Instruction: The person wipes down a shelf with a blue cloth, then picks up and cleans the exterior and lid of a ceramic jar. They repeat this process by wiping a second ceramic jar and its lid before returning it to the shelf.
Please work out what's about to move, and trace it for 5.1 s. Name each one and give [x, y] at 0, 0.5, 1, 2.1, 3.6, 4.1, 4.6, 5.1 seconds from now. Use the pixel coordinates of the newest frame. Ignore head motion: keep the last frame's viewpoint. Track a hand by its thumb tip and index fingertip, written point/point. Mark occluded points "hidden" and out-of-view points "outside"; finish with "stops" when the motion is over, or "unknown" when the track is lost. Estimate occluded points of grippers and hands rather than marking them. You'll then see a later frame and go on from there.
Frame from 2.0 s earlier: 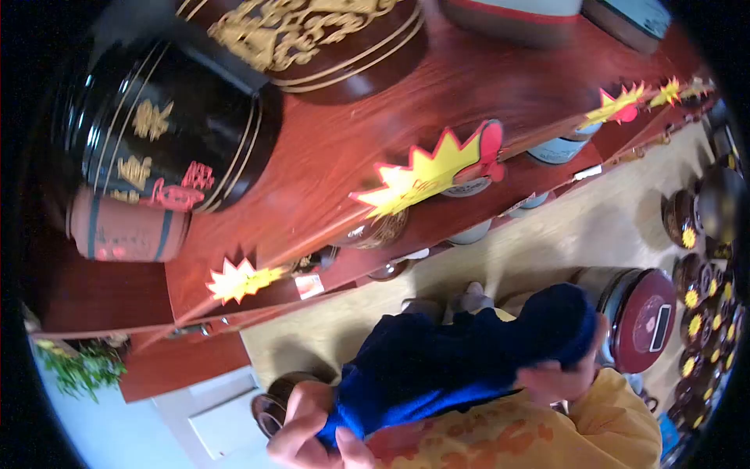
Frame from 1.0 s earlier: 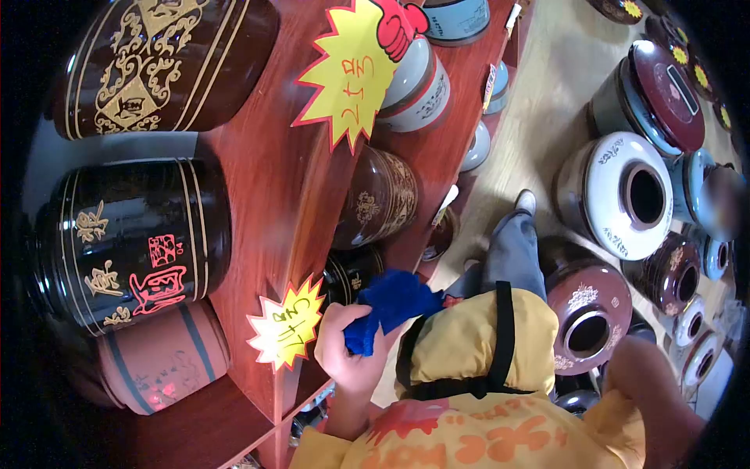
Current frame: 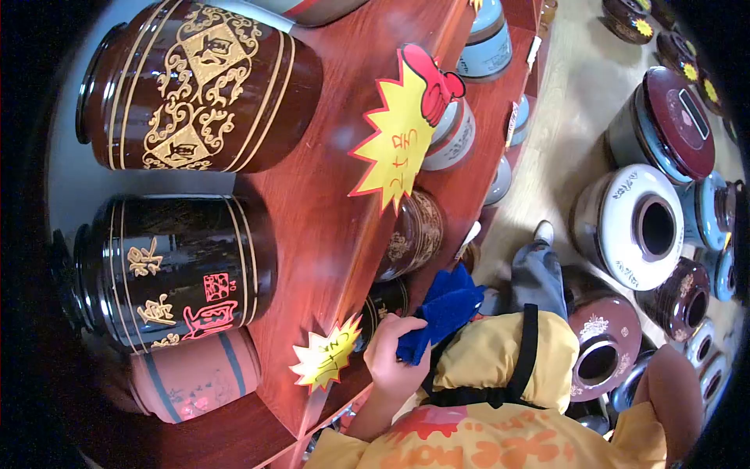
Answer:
blue cloth: [445, 307] [445, 304] [450, 305] [465, 280] [456, 268] [450, 301] [469, 293] [466, 280]
left hand: [425, 333]/[419, 321] [416, 335]/[408, 328] [411, 331]/[399, 328] [466, 288]/[439, 281] [437, 307]/[429, 305] [444, 316]/[439, 316] [449, 329]/[432, 322] [448, 312]/[433, 312]

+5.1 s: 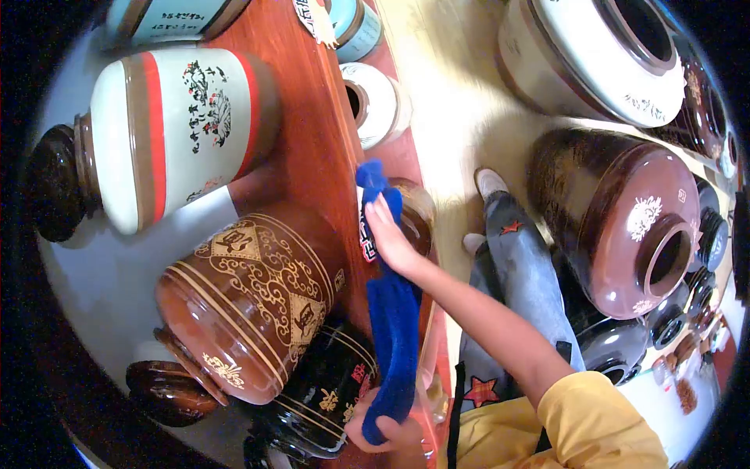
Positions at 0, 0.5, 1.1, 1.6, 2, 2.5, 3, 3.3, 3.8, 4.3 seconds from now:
blue cloth: [395, 311] [413, 332] [426, 347] [329, 294] [249, 341] [237, 345] [242, 308] [252, 320] [282, 323] [310, 329]
left hand: [383, 414]/[366, 411] [392, 400]/[347, 411] [359, 430]/[332, 426] [331, 441]/[349, 415] outside/[269, 467] [238, 432]/[232, 411] [232, 423]/[233, 387] [242, 422]/[241, 398] [248, 410]/[236, 405] [255, 394]/[228, 401]
right hand: [370, 206]/[368, 186] [390, 240]/[386, 234] [430, 263]/[400, 254] [328, 258]/[303, 256] [127, 280]/[152, 287] [142, 342]/[159, 316] [258, 434]/[244, 400] [294, 419]/[246, 408] [211, 270]/[202, 259] [271, 271]/[269, 238]

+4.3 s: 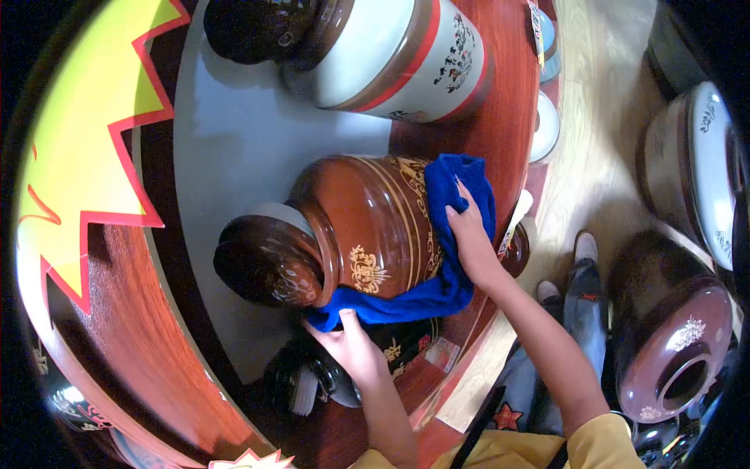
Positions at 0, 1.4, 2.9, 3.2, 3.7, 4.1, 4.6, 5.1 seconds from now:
blue cloth: [445, 276] [440, 256] [401, 308] [393, 303] [403, 321] [429, 285] [427, 280] [429, 272]
left hand: [347, 308]/[306, 302] [324, 318]/[320, 299] [335, 397]/[331, 359] [333, 408]/[333, 362] [303, 391]/[306, 346] [339, 309]/[306, 302] [348, 324]/[311, 316] [353, 326]/[313, 313]
right hand: [445, 211]/[449, 185] [422, 181]/[413, 169] [361, 356]/[343, 327] [383, 319]/[358, 292] [439, 246]/[437, 208] [416, 275]/[431, 217] [417, 271]/[431, 220] [416, 272]/[429, 226]

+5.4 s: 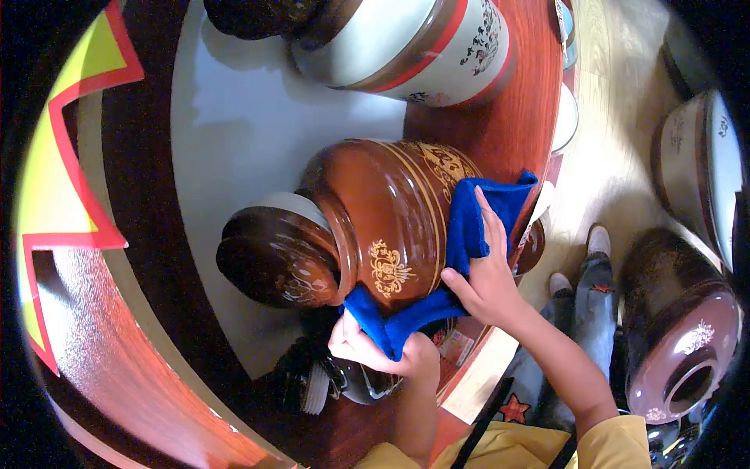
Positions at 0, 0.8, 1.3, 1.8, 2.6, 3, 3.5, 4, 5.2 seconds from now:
blue cloth: [455, 272] [426, 240] [423, 231] [420, 237] [441, 218] [419, 212] [422, 225] [462, 205] [432, 241]
left hand: [390, 319]/[349, 305] [334, 370]/[337, 328] [335, 342]/[338, 298] [340, 349]/[342, 291] [351, 334]/[347, 312] [361, 326]/[344, 315] [376, 316]/[351, 293] [355, 322]/[339, 306] [345, 383]/[321, 384]
right hand: [440, 275]/[452, 224] [367, 271]/[338, 236] [371, 305]/[353, 281] [375, 305]/[356, 272] [349, 198]/[328, 185] [366, 244]/[345, 221] [386, 331]/[363, 306] [398, 190]/[372, 168] [335, 77]/[338, 97]

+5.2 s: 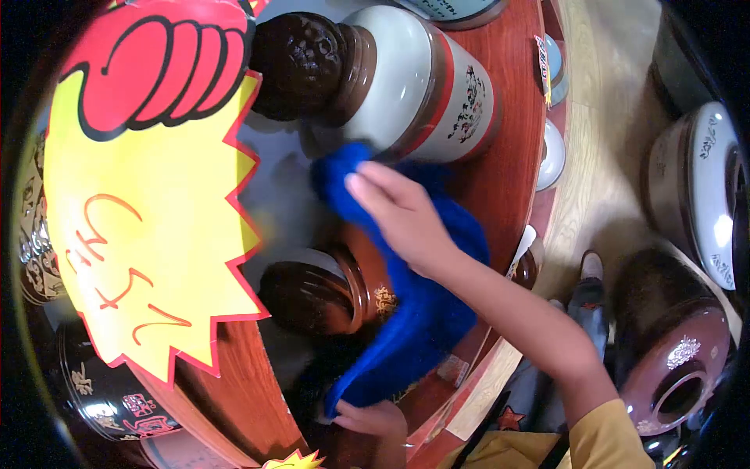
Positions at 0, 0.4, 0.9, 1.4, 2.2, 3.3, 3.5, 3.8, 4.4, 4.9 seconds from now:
blue cloth: [422, 287] [403, 303] [397, 279] [414, 273] [441, 309] [421, 297] [382, 272] stops
left hand: [356, 394]/[336, 395] [363, 381]/[334, 386] [360, 367]/[351, 363] [362, 353]/[362, 345] [372, 355]/[369, 341] [299, 384]/[297, 357] [270, 365]/[265, 342] [274, 321]/[267, 303] [327, 322]/[279, 310] [288, 311]/[255, 296]
right hand: [351, 183]/[352, 191] [285, 235]/[303, 233] [332, 206]/[340, 201] [395, 188]/[394, 193] [467, 279]/[471, 268] [412, 357]/[413, 353] [329, 325]/[317, 309] [296, 296]/[291, 282] [301, 298]/[298, 279] [310, 299]/[307, 278]

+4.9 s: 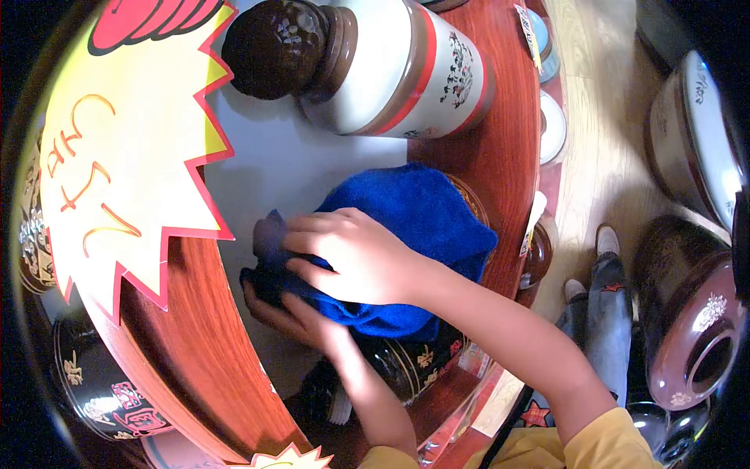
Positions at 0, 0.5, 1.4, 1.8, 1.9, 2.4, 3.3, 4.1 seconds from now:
blue cloth: [387, 244] [390, 246] [396, 244] [406, 237] [411, 237] [473, 256] [416, 333] [392, 347]
left hand: [284, 291]/[250, 280] [307, 315]/[307, 289] [321, 334]/[310, 322] [336, 310]/[346, 289] [343, 312]/[354, 289] [430, 313]/[435, 294] [378, 404]/[380, 375] [296, 391]/[291, 360]
right hand: [304, 269]/[301, 248] [303, 270]/[296, 251] [304, 271]/[303, 251] [317, 261]/[329, 249] [335, 255]/[350, 241] [455, 274]/[452, 257] [394, 354]/[371, 336] [460, 325]/[481, 293]

